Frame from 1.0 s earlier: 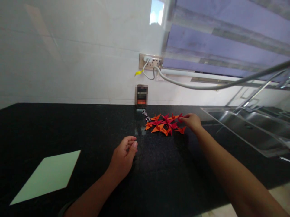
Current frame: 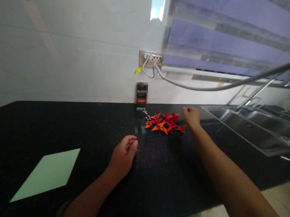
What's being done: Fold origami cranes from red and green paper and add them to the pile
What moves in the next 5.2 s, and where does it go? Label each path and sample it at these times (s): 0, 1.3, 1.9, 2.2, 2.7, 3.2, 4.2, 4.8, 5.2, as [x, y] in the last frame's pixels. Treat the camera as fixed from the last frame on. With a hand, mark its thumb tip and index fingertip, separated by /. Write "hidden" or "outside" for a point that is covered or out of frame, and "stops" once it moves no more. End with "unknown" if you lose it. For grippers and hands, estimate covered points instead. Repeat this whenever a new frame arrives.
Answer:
light green paper sheet: [49, 173] [54, 170] [43, 188] [49, 183] [54, 181] [46, 175] [133, 151] [126, 138] [130, 137]
left hand: [137, 142]/[137, 140] [52, 186]/[56, 175] [40, 187]/[39, 197] [53, 202]/[53, 186] [62, 183]/[52, 179] [36, 192]/[40, 191] [127, 146]/[117, 127] [123, 133]/[129, 131] [124, 129]/[132, 130]
right hand: [183, 108]/[181, 112] [135, 139]/[137, 143] [133, 141]/[135, 145] [133, 142]/[135, 146] [133, 143]/[134, 146] [132, 143]/[133, 147] [136, 136]/[137, 137] [141, 140]/[132, 137] [138, 136]/[139, 137]

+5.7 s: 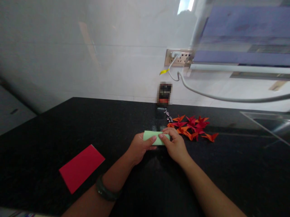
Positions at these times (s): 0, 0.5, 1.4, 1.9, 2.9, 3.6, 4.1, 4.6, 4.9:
light green paper sheet: [156, 138] [158, 138] [156, 137] [156, 138] [159, 133] [166, 153] [172, 135] [158, 140] [155, 139]
left hand: [158, 137]/[158, 135] [158, 137]/[158, 136] [156, 136]/[156, 135] [155, 135]/[155, 137] [156, 135]/[155, 137] [162, 148]/[161, 151] [161, 143]/[159, 151] [156, 137]/[156, 141] [152, 135]/[152, 137]
right hand: [161, 135]/[162, 137] [162, 134]/[165, 130] [162, 133]/[161, 136] [161, 137]/[160, 134] [163, 133]/[163, 135] [166, 132]/[167, 134] [173, 127]/[173, 127] [156, 140]/[157, 144] [163, 139]/[161, 128]

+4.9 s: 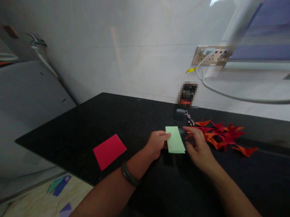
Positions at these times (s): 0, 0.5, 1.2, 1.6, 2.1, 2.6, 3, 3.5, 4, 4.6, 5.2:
light green paper sheet: [175, 140] [178, 138] [178, 139] [181, 144] [178, 133] [180, 138] [181, 135] [178, 133] [176, 134] [174, 143] [176, 148]
left hand: [172, 134]/[172, 137] [178, 137]/[179, 136] [179, 137]/[180, 140] [181, 144]/[179, 150] [177, 135]/[175, 141] [179, 139]/[177, 146] [176, 134]/[178, 139] [169, 134]/[174, 135] [167, 133]/[173, 133] [176, 141]/[176, 139] [178, 141]/[177, 145]
right hand: [184, 140]/[182, 129] [179, 141]/[177, 141] [181, 137]/[183, 136] [182, 136]/[184, 144] [179, 137]/[181, 146] [188, 132]/[185, 141] [185, 135]/[187, 136] [181, 138]/[182, 139] [181, 140]/[179, 140] [177, 142]/[175, 139] [185, 140]/[180, 137]

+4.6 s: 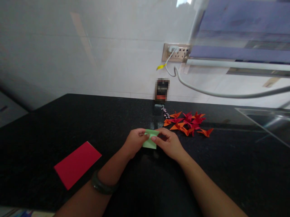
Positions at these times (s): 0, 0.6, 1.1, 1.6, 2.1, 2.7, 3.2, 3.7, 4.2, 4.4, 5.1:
light green paper sheet: [150, 139] [152, 143] [150, 143] [150, 140] [151, 144] [151, 141] [151, 131] [153, 138] [150, 137] [153, 134] [149, 141]
left hand: [152, 136]/[153, 135] [154, 136]/[153, 140] [151, 135]/[152, 138] [152, 132]/[150, 135] [154, 136]/[151, 140] [153, 134]/[152, 136] [151, 131]/[148, 136] [153, 138]/[149, 143] [150, 132]/[151, 131] [152, 135]/[148, 125] [149, 135]/[151, 133]
right hand: [152, 137]/[151, 135] [159, 134]/[155, 132] [159, 139]/[153, 139] [156, 132]/[156, 136] [154, 136]/[156, 138] [156, 132]/[159, 139] [158, 130]/[158, 132] [155, 134]/[155, 129] [156, 139]/[152, 137] [161, 127]/[160, 124] [158, 140]/[152, 139]

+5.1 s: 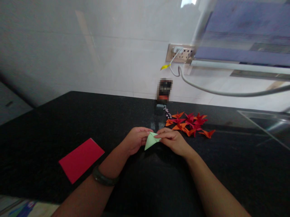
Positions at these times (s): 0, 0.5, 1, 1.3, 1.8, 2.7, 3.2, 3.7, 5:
light green paper sheet: [151, 140] [150, 141] [152, 141] [153, 141] [152, 142] [154, 138] [153, 134] [158, 135] [159, 139]
left hand: [152, 134]/[153, 132] [154, 132]/[153, 134] [155, 135]/[154, 132] [155, 133]/[153, 134] [155, 134]/[153, 135] [155, 132]/[152, 135] [150, 129]/[152, 132] [154, 130]/[155, 134] [158, 131]/[158, 141]
right hand: [160, 139]/[154, 138] [159, 142]/[152, 141] [155, 137]/[159, 140] [157, 137]/[159, 139] [156, 136]/[159, 142] [155, 134]/[158, 138] [153, 139]/[154, 136] [157, 135]/[157, 133] [157, 138]/[159, 138]

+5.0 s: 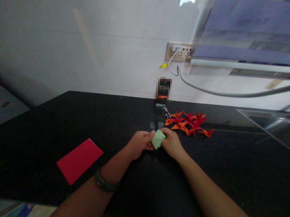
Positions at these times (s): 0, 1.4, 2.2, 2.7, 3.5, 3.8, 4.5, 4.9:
light green paper sheet: [158, 139] [156, 134] [159, 132] [155, 129] [155, 130] [155, 129] [155, 134] [154, 133]
left hand: [157, 131]/[158, 141] [154, 131]/[152, 135] [155, 134]/[154, 141] [149, 124]/[153, 128] [154, 132]/[155, 132] [156, 133]/[155, 133] [154, 131]/[152, 131] [153, 129]/[152, 128]
right hand: [157, 138]/[158, 138] [155, 133]/[156, 136] [161, 128]/[162, 135] [160, 133]/[156, 131] [162, 129]/[165, 126] [160, 130]/[162, 129] [158, 133]/[158, 131] [157, 132]/[160, 131]

